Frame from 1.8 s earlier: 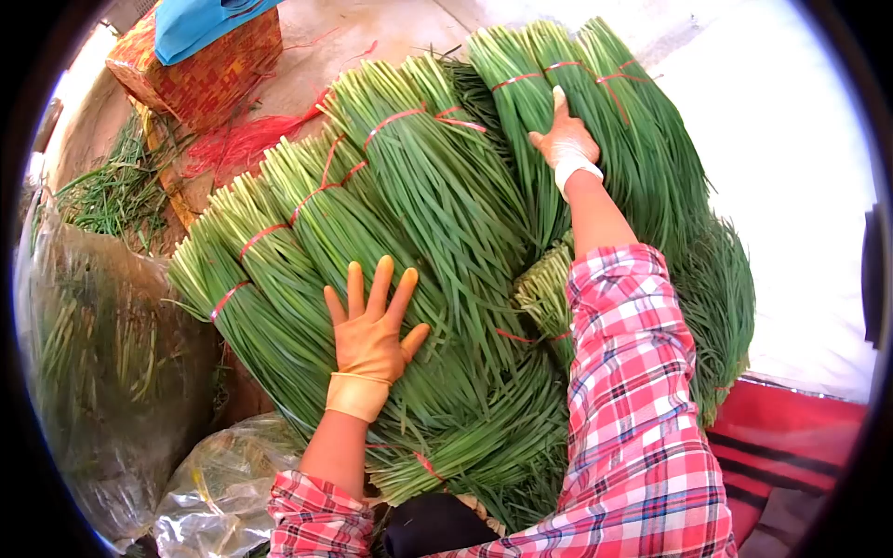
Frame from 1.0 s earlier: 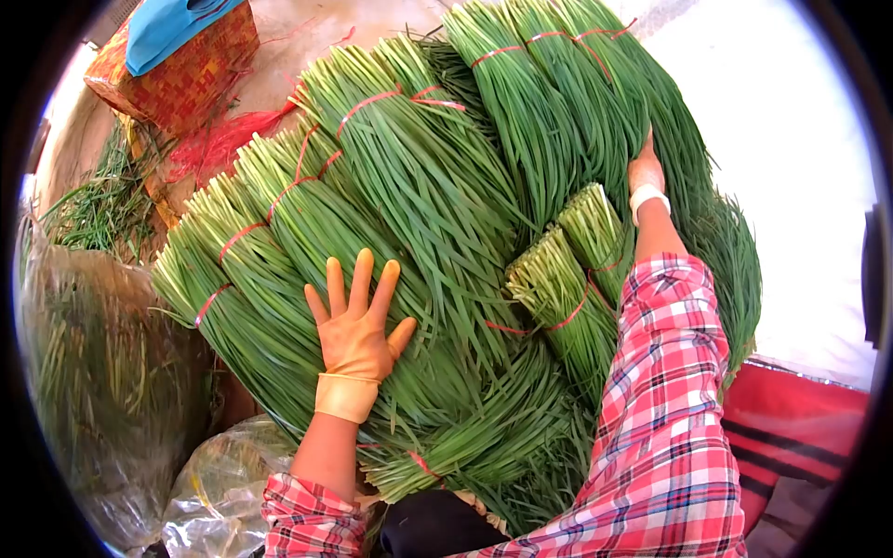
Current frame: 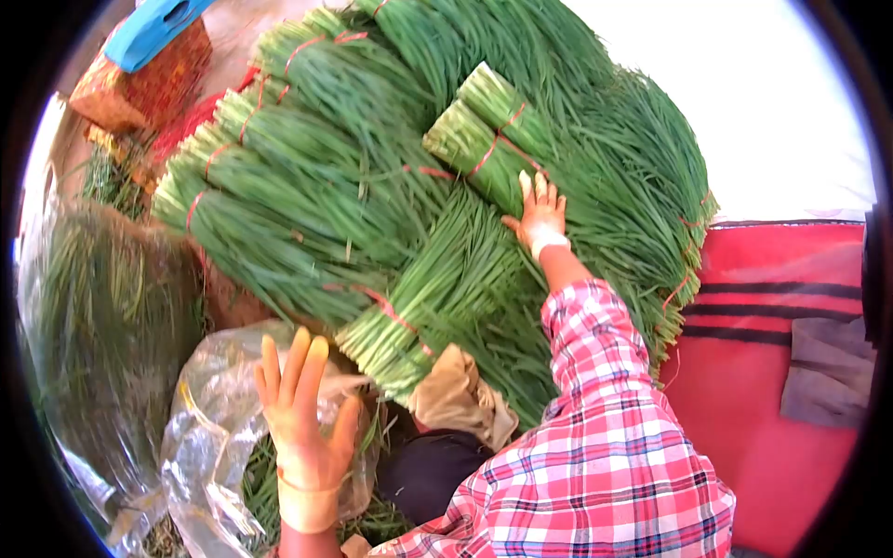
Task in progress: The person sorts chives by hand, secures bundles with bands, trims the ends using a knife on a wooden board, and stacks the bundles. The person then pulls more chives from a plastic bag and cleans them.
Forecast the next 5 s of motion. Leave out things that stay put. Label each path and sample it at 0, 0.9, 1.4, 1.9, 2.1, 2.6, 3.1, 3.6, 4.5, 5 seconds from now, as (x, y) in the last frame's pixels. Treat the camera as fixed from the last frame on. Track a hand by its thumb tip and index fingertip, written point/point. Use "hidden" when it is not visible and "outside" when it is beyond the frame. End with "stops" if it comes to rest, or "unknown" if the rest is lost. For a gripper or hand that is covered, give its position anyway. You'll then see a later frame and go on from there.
left hand: (348, 405)/(321, 349) outside outside outside outside outside outside outside outside outside
right hand: (506, 219)/(525, 172) (537, 489)/(527, 477) (553, 486)/(549, 476) (568, 449)/(559, 453) (570, 456)/(561, 460) (587, 454)/(610, 422) (588, 463)/(605, 432) (548, 461)/(546, 461) (577, 435)/(564, 414) outside

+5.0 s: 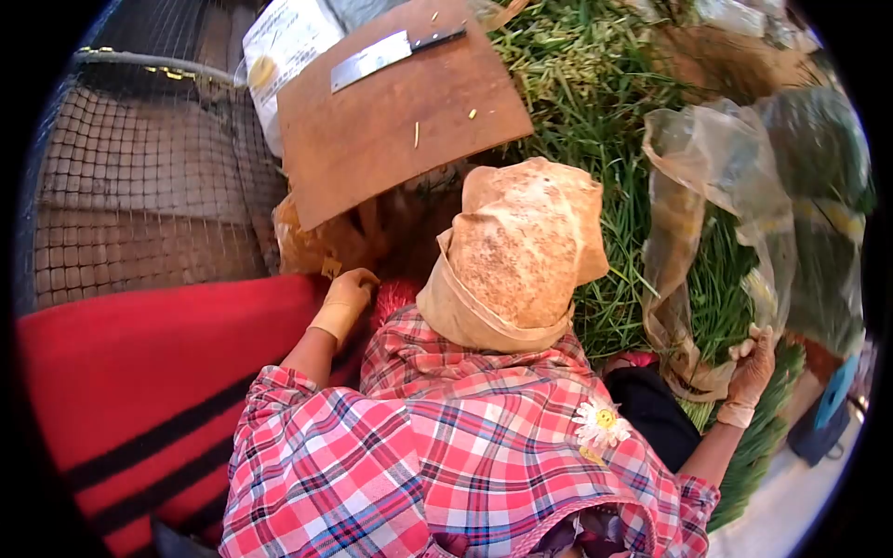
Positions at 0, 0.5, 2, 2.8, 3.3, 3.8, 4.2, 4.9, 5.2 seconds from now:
clear plastic bag of chives: (714, 244) (716, 237) (718, 238) (713, 242) (709, 246) (731, 261) (739, 262) (746, 272) (748, 261)
red tying band: hidden hidden (405, 120) (388, 71) hidden hidden hidden hidden (459, 78)
left hand: (375, 284)/(373, 279) (364, 314)/(364, 318) (385, 91)/(385, 89) (388, 44)/(384, 31) (738, 287)/(750, 280) (808, 274)/(824, 262) (809, 282)/(815, 271) (801, 276)/(801, 264) (769, 299)/(768, 292)
right hand: (763, 330)/(753, 323) (689, 317)/(685, 307) (667, 337)/(658, 328) (720, 361)/(720, 354) (697, 335)/(730, 321) (774, 337)/(777, 333) (752, 307)/(778, 294) (750, 334)/(753, 319) (741, 337)/(750, 317)

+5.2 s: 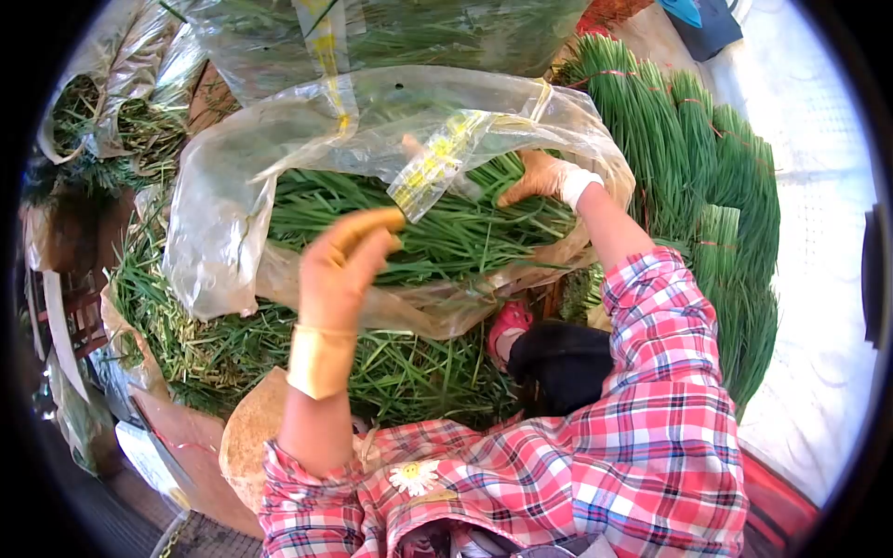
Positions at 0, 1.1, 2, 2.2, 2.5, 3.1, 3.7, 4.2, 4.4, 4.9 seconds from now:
clear plastic bag of chives: (391, 195) (391, 195) (391, 195) (365, 194) (361, 195) (351, 217) (384, 185) (379, 283) stops
bunch of loose chives: (467, 202) (481, 227) (404, 292) (388, 300) (369, 315) (409, 292) (292, 461) (278, 498) (295, 452) (287, 515)
left hand: (396, 237)/(399, 215) (458, 280)/(464, 251) (400, 279)/(419, 249) (371, 304)/(399, 277) (327, 314)/(368, 287) (438, 303)/(428, 271) (297, 548)/(316, 473) (284, 543)/(302, 489) (299, 523)/(319, 481) outside/(303, 524)
right hand: (508, 210)/(502, 154) (503, 201)/(492, 156) (442, 357)/(459, 269) (515, 254)/(536, 216) (456, 259)/(491, 172) (454, 248)/(446, 207) (510, 185)/(514, 172) (444, 313)/(444, 311) (305, 375)/(304, 365) (299, 497)/(283, 461)

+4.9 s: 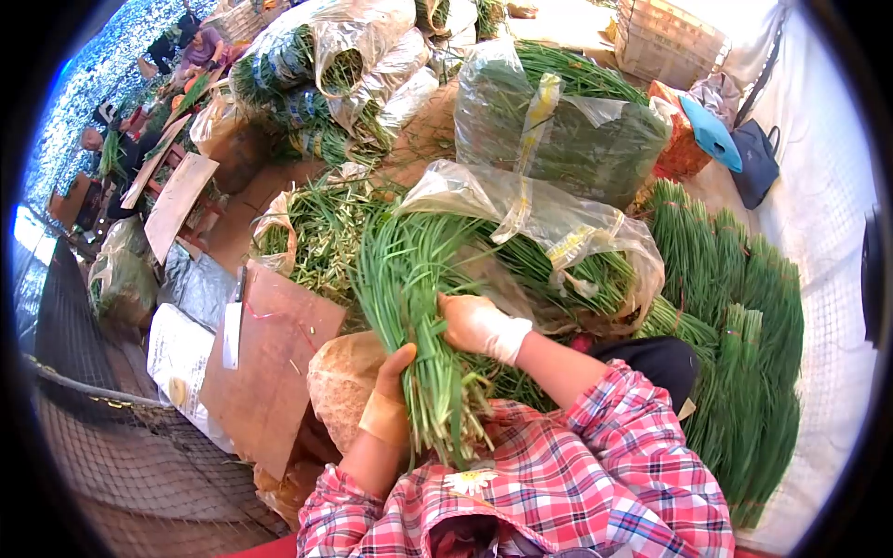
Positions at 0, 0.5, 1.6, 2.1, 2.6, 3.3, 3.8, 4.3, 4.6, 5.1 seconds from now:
clear plastic bag of chives: (537, 244) (529, 240) (535, 220) stops
bunch of loose chives: (421, 328) (285, 308) (413, 226) (445, 271) (438, 263) (396, 258) (380, 256) (473, 243) (520, 215) (472, 333)
left hand: (406, 342)/(439, 329) (279, 387)/(330, 335) (440, 336)/(423, 285) (432, 288)/(443, 280) (443, 300)/(443, 282) (430, 302)/(422, 280) (421, 297)/(408, 269) (484, 300)/(444, 249) (449, 332)/(449, 308) (376, 290)/(457, 252)
right hand: (437, 326)/(437, 304) (493, 262)/(488, 249) (451, 214)/(417, 221) (448, 305)/(445, 274) (440, 321)/(431, 304) (448, 328)/(455, 282) (461, 325)/(464, 262) (455, 290)/(443, 270) (483, 255)/(488, 229) (478, 381)/(467, 363)

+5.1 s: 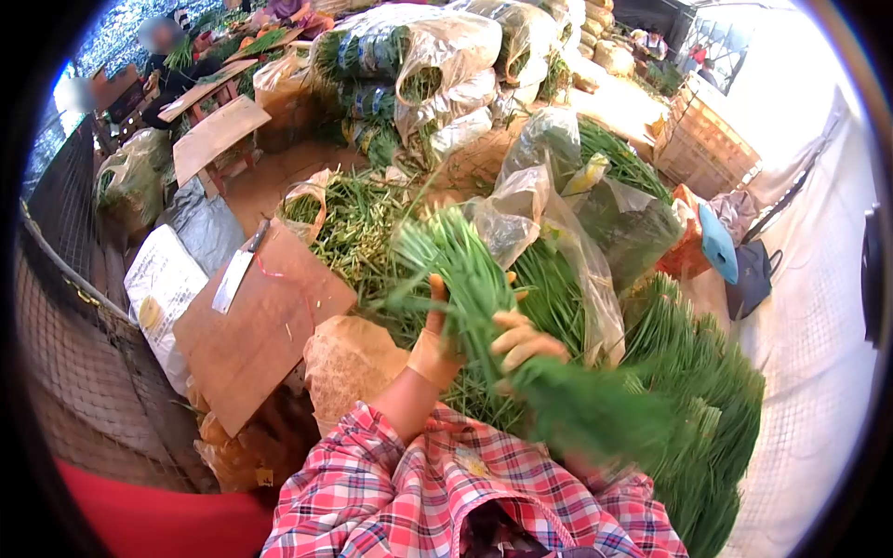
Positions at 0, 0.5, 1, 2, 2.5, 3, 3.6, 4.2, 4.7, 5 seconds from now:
bunch of loose chives: (509, 335) (477, 275) (485, 320) (485, 306) (418, 365) (359, 340) (458, 312) (452, 310) (391, 360) (375, 355)
left hand: (439, 277)/(507, 272) (458, 275)/(503, 271) (476, 326)/(453, 281) (460, 400)/(450, 362) (347, 430)/(350, 392) (313, 402)/(308, 369) (416, 377)/(417, 317) (460, 411)/(444, 374) (345, 426)/(344, 399) (342, 413)/(330, 383)
right hand: (506, 374)/(504, 356) (563, 297)/(512, 277) (494, 332)/(486, 290) (501, 312)/(474, 294) (598, 262)/(581, 257) (539, 330)/(543, 324) (478, 314)/(443, 305) (477, 333)/(438, 323) (595, 277)/(580, 271) (491, 305)/(508, 281)

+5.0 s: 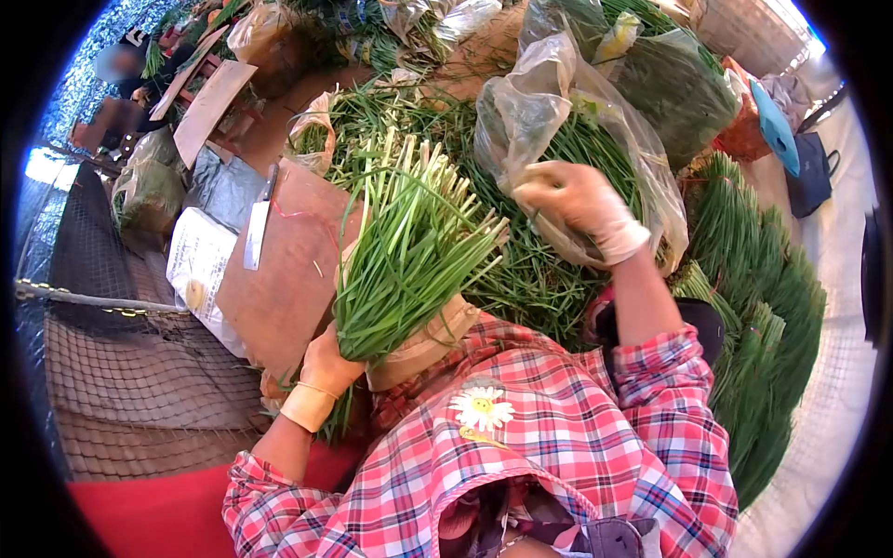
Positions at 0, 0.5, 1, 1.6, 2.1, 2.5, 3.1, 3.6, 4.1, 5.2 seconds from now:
bunch of loose chives: (398, 279) (412, 276) (410, 271) (410, 273) (417, 267) (415, 268) (402, 272) (413, 283) (401, 299) (413, 298)
left hand: (370, 350)/(354, 320) (379, 348)/(360, 312) (384, 346)/(364, 305) (384, 348)/(363, 318) (385, 347)/(369, 315) (380, 347)/(366, 316) (376, 348)/(361, 315) (381, 355)/(365, 320) (368, 369)/(361, 341) (362, 372)/(353, 340)
right hand: (516, 202)/(537, 169) (482, 196)/(477, 199) (625, 167)/(626, 176) (487, 202)/(480, 206) (542, 217)/(543, 179) (557, 150)/(545, 146) (444, 247)/(442, 242) (486, 200)/(479, 210) (688, 123)/(680, 122) (510, 191)/(501, 193)

